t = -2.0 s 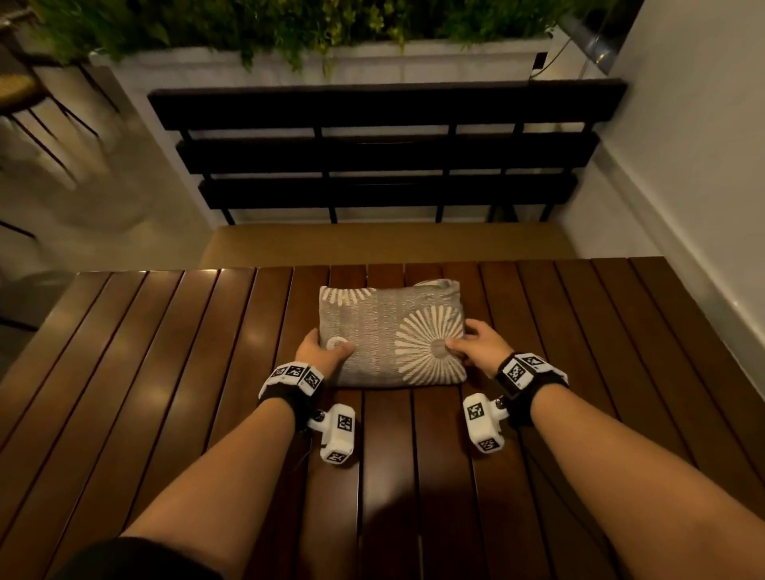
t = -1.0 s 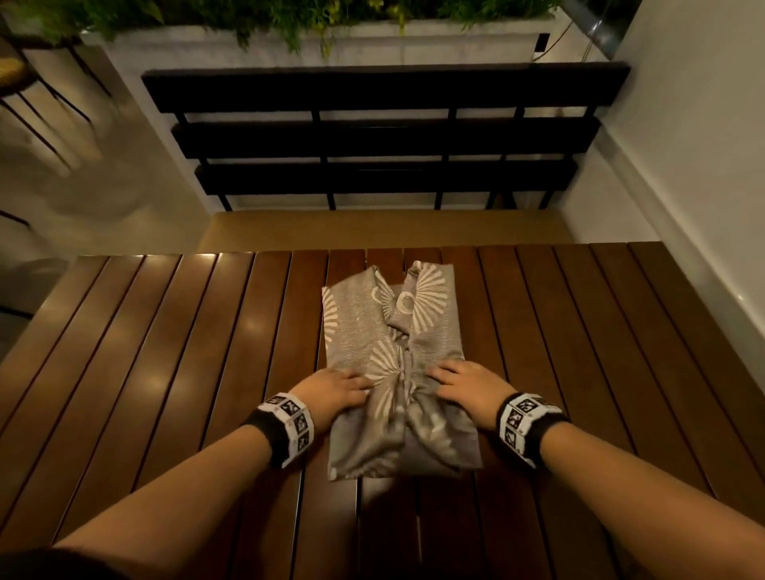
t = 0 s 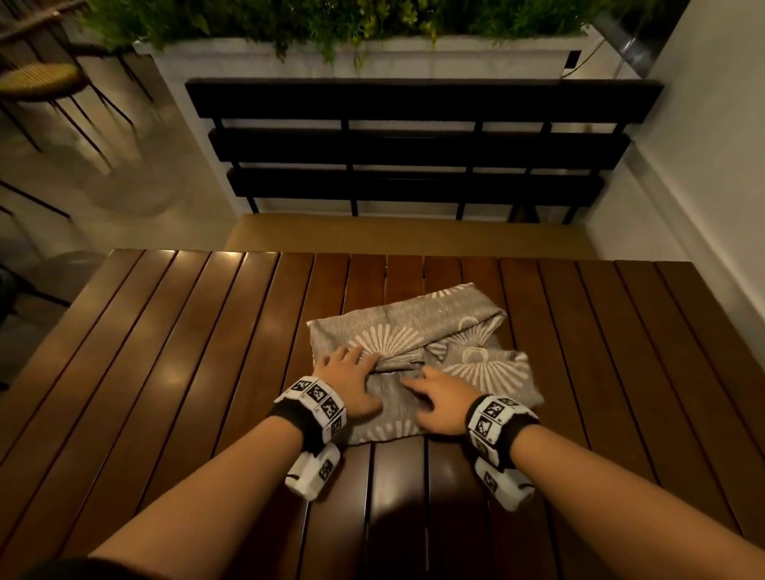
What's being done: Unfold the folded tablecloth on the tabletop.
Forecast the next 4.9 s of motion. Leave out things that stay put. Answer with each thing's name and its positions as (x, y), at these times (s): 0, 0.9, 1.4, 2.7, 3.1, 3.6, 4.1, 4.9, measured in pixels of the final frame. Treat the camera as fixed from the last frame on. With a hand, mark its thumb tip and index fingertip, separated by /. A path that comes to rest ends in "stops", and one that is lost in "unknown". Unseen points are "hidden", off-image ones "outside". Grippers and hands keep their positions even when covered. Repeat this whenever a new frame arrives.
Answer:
grey patterned tablecloth: (418, 359) (422, 343) (421, 372) (422, 388) (426, 380) (426, 353) (424, 359) (428, 399)
left hand: (379, 401)/(378, 350) (380, 372)/(376, 343) (371, 459)/(390, 432) (365, 305)/(344, 292) (367, 285)/(373, 280) (414, 348)/(401, 316) (412, 391)/(413, 351) (446, 415)/(395, 386)
right hand: (411, 415)/(400, 373) (449, 392)/(466, 357) (468, 465)/(466, 444) (489, 314)/(502, 303) (490, 285)/(480, 283) (454, 348)/(452, 318) (461, 377)/(447, 329) (434, 416)/(426, 350)

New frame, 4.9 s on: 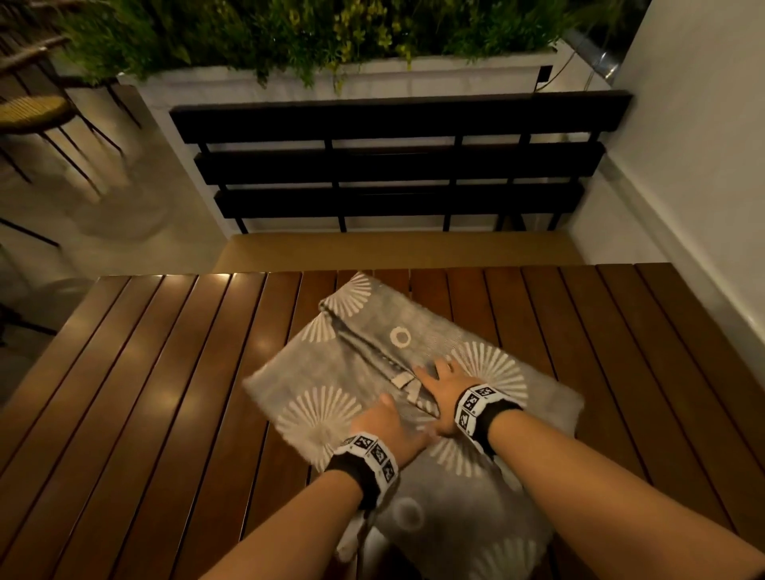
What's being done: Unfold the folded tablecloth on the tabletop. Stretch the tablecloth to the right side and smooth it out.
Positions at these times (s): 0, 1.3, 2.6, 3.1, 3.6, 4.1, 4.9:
grey patterned tablecloth: (418, 413) (415, 464) (411, 414) (415, 398) (407, 372) (410, 390) (411, 416)
left hand: (436, 429)/(384, 401) (321, 404)/(292, 377) (372, 474)/(389, 390) (418, 419)/(403, 352) (413, 429)/(409, 361) (417, 434)/(407, 362) (376, 487)/(369, 439)
right hand: (425, 429)/(415, 363) (515, 399)/(527, 394) (446, 453)/(441, 373) (420, 384)/(432, 365) (416, 309)/(418, 279) (398, 304)/(393, 281) (452, 488)/(449, 447)

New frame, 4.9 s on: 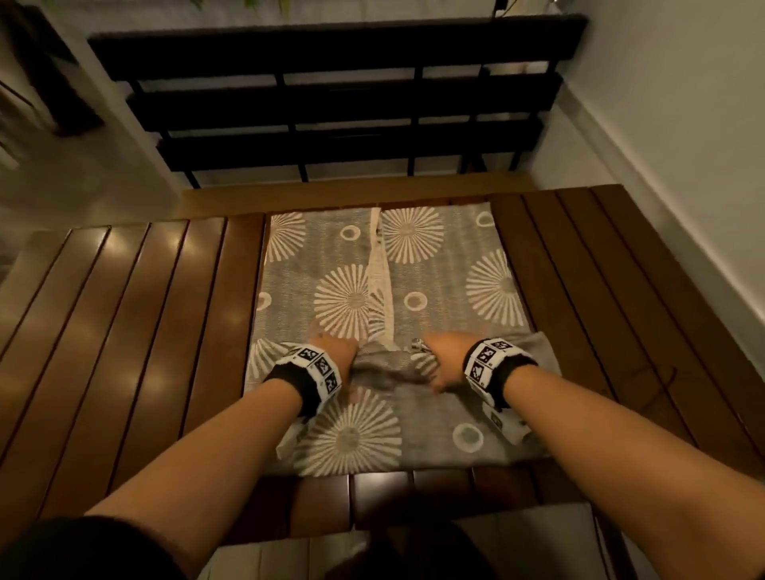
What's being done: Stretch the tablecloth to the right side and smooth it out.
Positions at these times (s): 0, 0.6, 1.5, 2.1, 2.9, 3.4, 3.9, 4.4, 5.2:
grey patterned tablecloth: (388, 335) (386, 364) (393, 374) (397, 379) (399, 374) (388, 360) (391, 359) (390, 355) (394, 345)
left hand: (360, 400)/(350, 361) (369, 535)/(378, 500) (406, 514)/(392, 427) (409, 540)/(391, 431) (528, 491)/(535, 449) (535, 541)/(590, 483) (410, 399)/(402, 359) (396, 384)/(368, 389) (430, 403)/(382, 377)
right hand: (431, 393)/(427, 359) (444, 532)/(434, 505) (405, 503)/(419, 451) (406, 536)/(401, 503) (578, 494)/(603, 485) outside (543, 412)/(532, 396) (409, 342)/(406, 341) (406, 287)/(389, 287)

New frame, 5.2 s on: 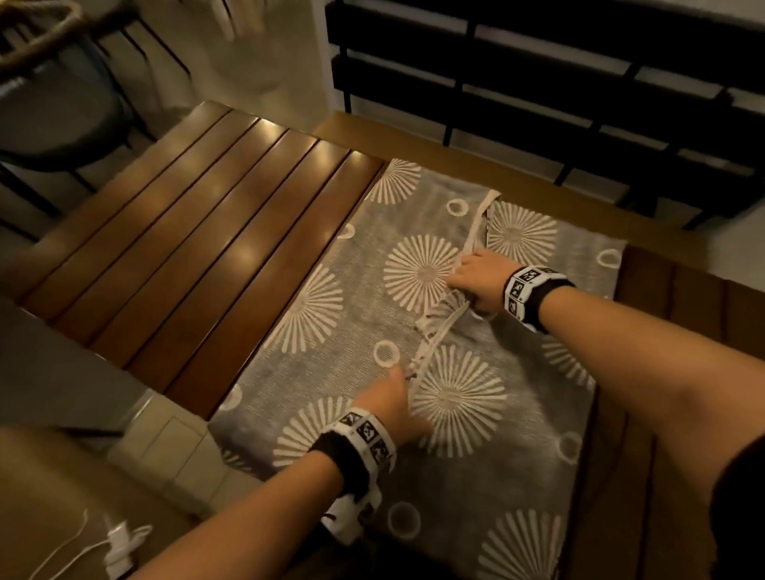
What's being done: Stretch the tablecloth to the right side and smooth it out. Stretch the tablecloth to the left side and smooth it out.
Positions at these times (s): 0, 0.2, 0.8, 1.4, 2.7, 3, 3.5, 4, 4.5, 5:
grey patterned tablecloth: (430, 347) (432, 346) (431, 356) (468, 376) (546, 432) (546, 434) (564, 422) (576, 437) (565, 429) (547, 412)
left hand: (432, 422)/(403, 369) (429, 427)/(392, 382) (439, 443)/(428, 402) outside/(657, 478) outside outside outside outside outside outside/(760, 567)
right hand: (475, 299)/(458, 289) (476, 311)/(459, 297) (467, 298)/(457, 295) (640, 323)/(622, 318) outside outside outside outside outside outside

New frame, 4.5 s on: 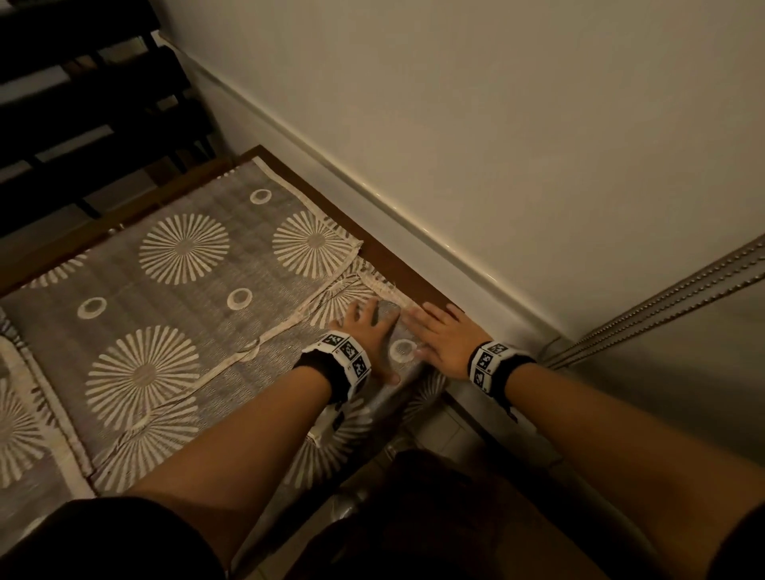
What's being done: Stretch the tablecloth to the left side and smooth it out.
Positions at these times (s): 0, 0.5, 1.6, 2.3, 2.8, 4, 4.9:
grey patterned tablecloth: (179, 389) (165, 394) (188, 377) (125, 427) outside outside outside
left hand: (400, 378)/(395, 306) (360, 332)/(348, 295) (32, 405)/(45, 385) outside outside outside outside
right hand: (415, 347)/(404, 315) (395, 303)/(392, 297) (67, 570)/(128, 508) outside outside outside outside

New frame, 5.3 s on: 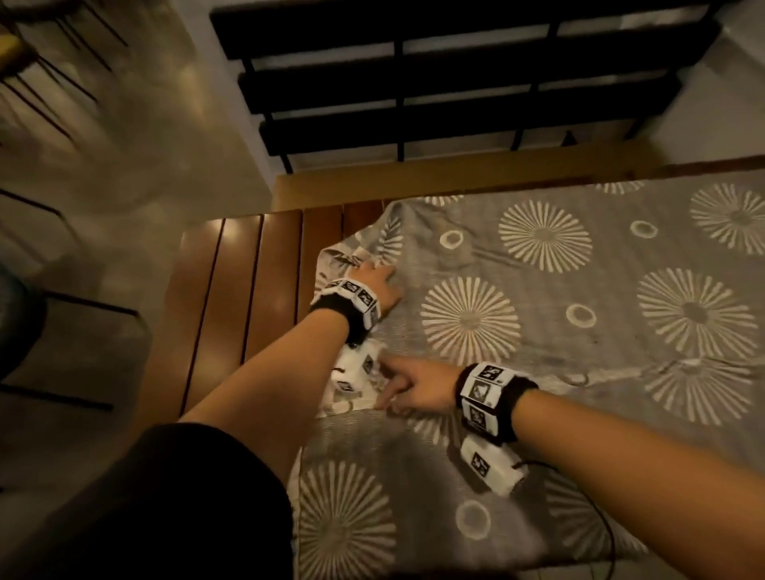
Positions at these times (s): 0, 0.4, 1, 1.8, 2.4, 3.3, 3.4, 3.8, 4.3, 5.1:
grey patterned tablecloth: (550, 371) (548, 373) (556, 363) (585, 350) (604, 363) (623, 345) (628, 346) (567, 347) (585, 358) (588, 368)
left hand: (404, 295)/(394, 266) (367, 280)/(378, 257) (396, 270)/(395, 232) (461, 286)/(440, 260) (474, 383)/(459, 341) (697, 315)/(661, 258) (687, 310)/(648, 252) (562, 301)/(486, 280) (511, 309)/(455, 271) (510, 360)/(459, 313)
right hand: (395, 403)/(370, 369) (409, 365)/(403, 331) (411, 349)/(405, 338) (520, 277)/(510, 246) (503, 317)/(489, 286) (740, 368)/outside (733, 351)/outside (606, 290)/(589, 231) (590, 332)/(592, 281) (630, 364)/(637, 325)

